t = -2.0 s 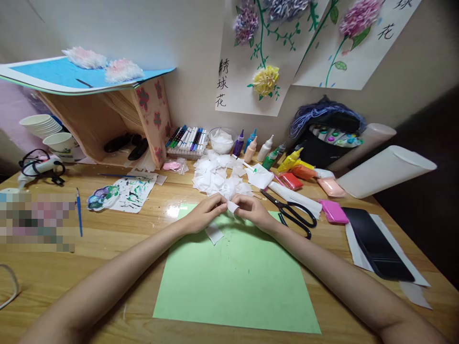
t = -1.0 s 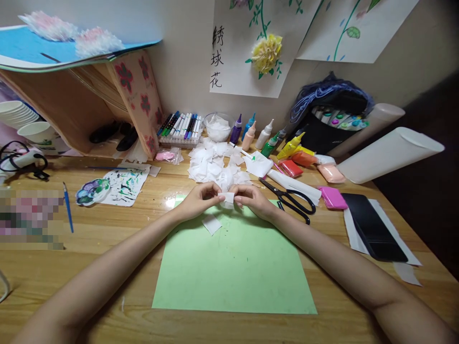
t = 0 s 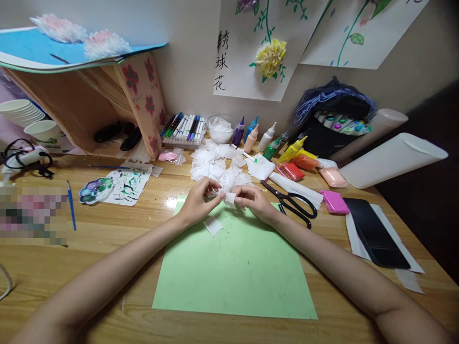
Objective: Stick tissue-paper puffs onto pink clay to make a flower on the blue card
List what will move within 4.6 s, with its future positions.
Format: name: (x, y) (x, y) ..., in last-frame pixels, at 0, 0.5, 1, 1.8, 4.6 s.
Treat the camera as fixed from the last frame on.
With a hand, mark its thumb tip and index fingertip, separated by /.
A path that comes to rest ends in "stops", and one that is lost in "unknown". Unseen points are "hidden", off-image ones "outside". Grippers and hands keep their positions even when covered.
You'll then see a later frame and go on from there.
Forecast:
left hand: (224, 195)/(220, 191) (226, 202)/(226, 207) (219, 193)/(217, 199) (218, 191)/(217, 193) (203, 135)/(209, 132)

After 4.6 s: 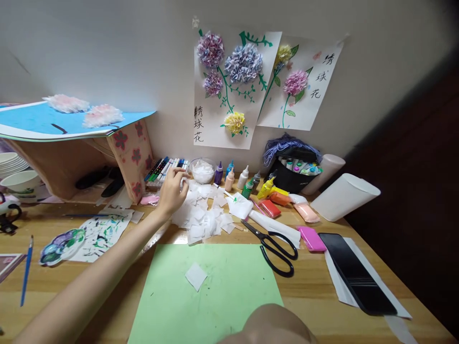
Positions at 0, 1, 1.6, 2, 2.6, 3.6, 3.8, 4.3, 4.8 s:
white tissue square: (196, 276) (196, 276) (199, 279) (198, 280) (198, 265) (204, 256) (208, 257) (206, 265) (207, 264)
left hand: (185, 181)/(190, 178) (194, 265)/(202, 264) (196, 282)/(200, 276) (197, 285)/(201, 276) (199, 264)/(197, 267) (203, 257)/(200, 251) (205, 261)/(205, 259) (204, 262)/(200, 269) (204, 263)/(200, 270)

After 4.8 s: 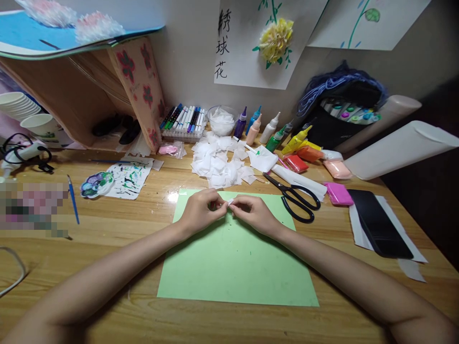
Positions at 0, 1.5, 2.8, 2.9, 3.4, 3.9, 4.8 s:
white tissue square: (229, 205) (231, 200) (226, 193) (227, 194) (229, 221) stops
left hand: (226, 205)/(221, 210) (225, 198)/(225, 201) (220, 190)/(219, 194) (221, 191)/(220, 194) (231, 207)/(229, 203) (228, 202)/(224, 202) (231, 206)/(229, 201)
right hand: (230, 207)/(228, 211) (232, 203)/(234, 209) (244, 188)/(244, 196) (242, 189)/(243, 196) (235, 196)/(235, 203) (237, 197)/(232, 211) (233, 202)/(228, 207)

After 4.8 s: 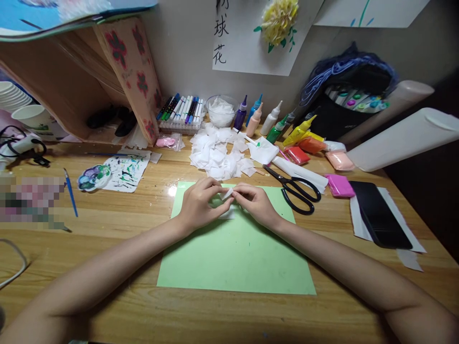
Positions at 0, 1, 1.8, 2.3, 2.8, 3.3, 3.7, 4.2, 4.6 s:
white tissue square: (227, 213) (227, 213) (225, 211) (225, 213) (224, 200) (229, 194) (228, 199) stops
left hand: (229, 198)/(228, 193) (201, 168)/(201, 174) (205, 183)/(202, 190) (214, 192)/(209, 199) (225, 193)/(219, 201) (226, 196)/(226, 193) (225, 198)/(220, 203) (227, 197)/(224, 202) (227, 198)/(224, 203)
right hand: (232, 194)/(227, 199) (241, 182)/(236, 185) (233, 210)/(230, 211) (231, 209)/(231, 206) (230, 196)/(229, 202) (230, 194)/(231, 205) (231, 194)/(237, 210) (229, 201)/(224, 203) (230, 200)/(225, 203)

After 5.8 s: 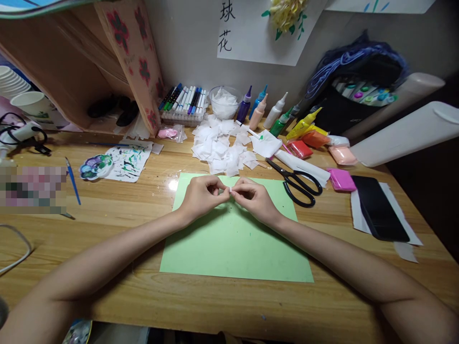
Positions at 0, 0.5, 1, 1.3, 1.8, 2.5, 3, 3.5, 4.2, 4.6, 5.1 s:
white tissue square: (230, 190) (232, 188) (231, 184) (232, 184) (229, 188) (231, 188) (234, 180) hidden hidden hidden hidden
left hand: (229, 191)/(224, 195) (229, 192)/(227, 193) (226, 185)/(223, 189) (227, 189)/(224, 193) (230, 192)/(222, 195) (225, 185)/(221, 190) (217, 176)/(216, 184) (204, 169)/(198, 180) (205, 172)/(203, 176) (220, 82)/(223, 83) (152, 66)/(166, 74)
right hand: (231, 192)/(227, 197) (232, 190)/(228, 195) (233, 188)/(233, 193) (235, 185)/(235, 193) (232, 194)/(233, 203) (233, 186)/(241, 199) (240, 179)/(240, 192) (245, 166)/(249, 174) (241, 171)/(236, 170) (245, 169)/(236, 167) (230, 147)/(224, 154)

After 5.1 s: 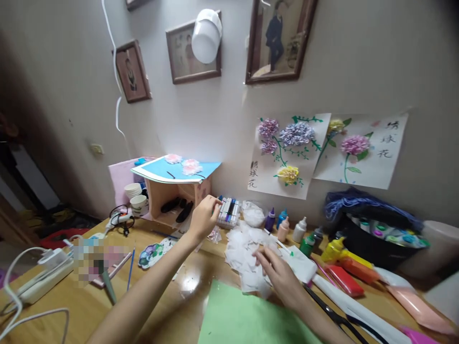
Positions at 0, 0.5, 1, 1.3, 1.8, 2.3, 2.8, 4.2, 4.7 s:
pile of white tissue pieces: (247, 256) (247, 256) (247, 256) (247, 256) (247, 256) (247, 256) (248, 255) (252, 238) (254, 239)
blue card with pink flowers: (178, 169) (181, 171) (208, 164) (233, 261) outside (215, 315) outside (242, 338) (238, 340)
left hand: (218, 206)/(223, 208) (185, 222)/(190, 227) (157, 211)/(167, 206) (180, 188)/(185, 184) (222, 262)/(220, 262) (186, 260)/(175, 271) (164, 324)/outside (182, 332)/outside (210, 246)/(210, 233)
right hand: (264, 268)/(259, 272) (206, 169)/(207, 171) (245, 172)/(251, 171) (288, 220)/(290, 218) (260, 252)/(257, 251) (238, 229)/(233, 224) (254, 276)/(236, 257) (243, 252)/(236, 251) (217, 234)/(220, 240)

